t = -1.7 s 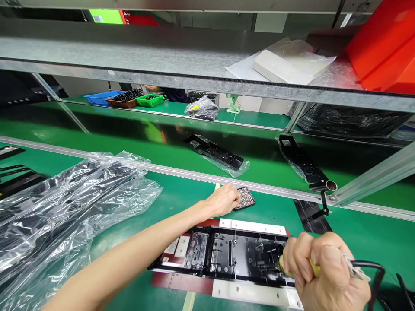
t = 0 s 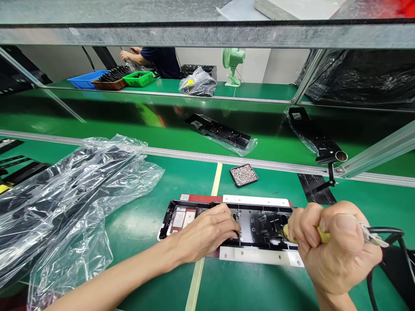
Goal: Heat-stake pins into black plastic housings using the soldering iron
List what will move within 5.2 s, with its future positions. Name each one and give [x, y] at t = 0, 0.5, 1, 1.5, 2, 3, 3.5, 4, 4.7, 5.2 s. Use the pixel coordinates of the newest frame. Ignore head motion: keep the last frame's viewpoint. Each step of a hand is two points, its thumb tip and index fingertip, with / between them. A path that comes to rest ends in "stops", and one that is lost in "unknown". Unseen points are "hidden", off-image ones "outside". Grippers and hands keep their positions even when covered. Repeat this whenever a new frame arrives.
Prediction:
yellow-handled soldering iron: [320, 234] [319, 234] [321, 234] [311, 237] [312, 226] [315, 219] [317, 220] [317, 220] [312, 218] [311, 218]
left hand: [237, 234]/[243, 235] [230, 237]/[244, 232] [227, 237]/[244, 233] [279, 214]/[277, 222] [334, 211]/[327, 224] unknown
right hand: [331, 207]/[329, 235] [330, 206]/[328, 234] [332, 208]/[327, 236] [335, 217]/[308, 228] [309, 212]/[278, 193] [309, 208]/[281, 201] [303, 211]/[284, 201] [301, 211]/[281, 206] [293, 209]/[283, 207] [290, 209]/[283, 208]

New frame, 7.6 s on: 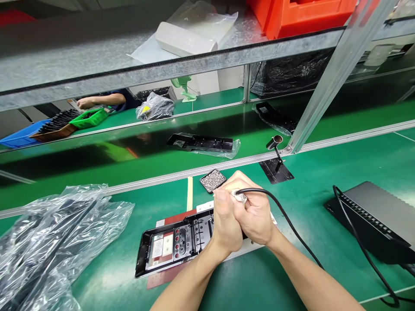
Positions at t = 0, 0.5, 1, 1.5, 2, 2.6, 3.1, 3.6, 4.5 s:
left hand: [219, 188]/[241, 206] [215, 188]/[241, 206] [214, 189]/[238, 207] [218, 189]/[239, 208] [219, 189]/[241, 208] [215, 188]/[240, 206] [218, 189]/[237, 208] [222, 190]/[242, 209] [230, 197]/[255, 217]
right hand: [221, 199]/[218, 201] [223, 198]/[219, 202] [222, 199]/[218, 202] [223, 198]/[220, 204] [223, 198]/[220, 204] [222, 198]/[218, 203] [223, 200]/[219, 204] [222, 200]/[217, 201] [230, 196]/[216, 196]

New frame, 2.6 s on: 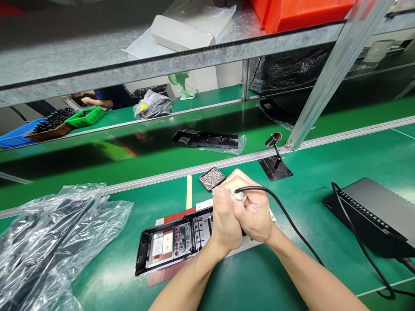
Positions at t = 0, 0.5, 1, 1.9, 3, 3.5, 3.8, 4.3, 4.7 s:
yellow-handled soldering iron: [236, 199] [236, 199] [237, 199] [238, 204] [237, 215] [241, 215] [238, 215] [235, 217] [233, 217]
left hand: [214, 186]/[240, 203] [217, 186]/[236, 206] [221, 188]/[241, 206] [229, 194]/[254, 214] [192, 230]/[186, 242] [194, 231]/[187, 244] [195, 231]/[188, 244] [201, 233]/[192, 243] [201, 233]/[194, 242]
right hand: [222, 196]/[218, 201] [222, 198]/[219, 202] [222, 198]/[216, 199] [229, 193]/[215, 194] [248, 192]/[240, 211] [255, 195]/[246, 213] [250, 196]/[244, 213] [246, 197]/[240, 215] [245, 198]/[237, 214]

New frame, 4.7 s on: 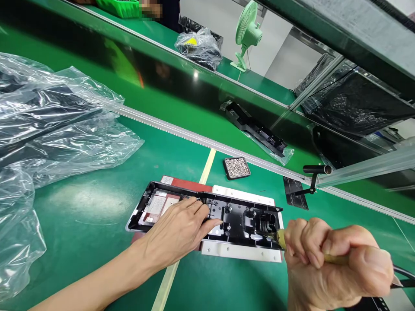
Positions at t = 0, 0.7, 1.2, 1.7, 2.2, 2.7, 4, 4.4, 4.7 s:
right hand: [357, 245]/[338, 258] [356, 239]/[334, 257] [355, 239]/[331, 256] [357, 240]/[332, 256] [361, 245]/[335, 259] stops

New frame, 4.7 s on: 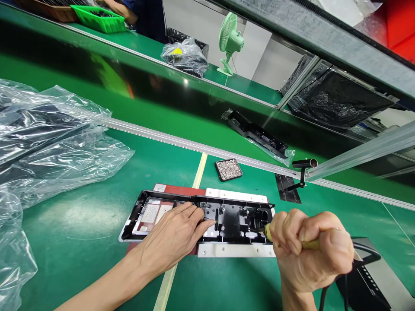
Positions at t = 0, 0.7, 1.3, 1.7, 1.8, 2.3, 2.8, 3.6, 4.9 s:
right hand: [327, 228]/[309, 244] [329, 229]/[308, 244] [327, 228]/[307, 246] [329, 229]/[304, 245] [328, 229]/[305, 245] [328, 230]/[306, 247] [326, 228]/[304, 244] [334, 234]/[308, 250] [336, 235]/[312, 254]

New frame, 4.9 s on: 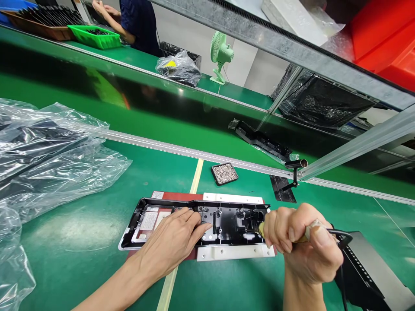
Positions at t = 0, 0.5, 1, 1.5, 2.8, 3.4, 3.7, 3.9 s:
yellow-handled soldering iron: [290, 233] [297, 229] [288, 211] [282, 209] [285, 198] stops
left hand: [206, 224]/[196, 233] [206, 225]/[196, 233] [206, 225]/[196, 233] [204, 225]/[198, 232] [223, 206]/[209, 219] [217, 203]/[210, 216] [217, 207]/[212, 219] [215, 208]/[213, 219]
right hand: [315, 225]/[297, 244] [338, 212]/[311, 232] [315, 192]/[296, 210] [304, 188]/[289, 205] [292, 176]/[278, 197] [292, 177]/[280, 205] stops

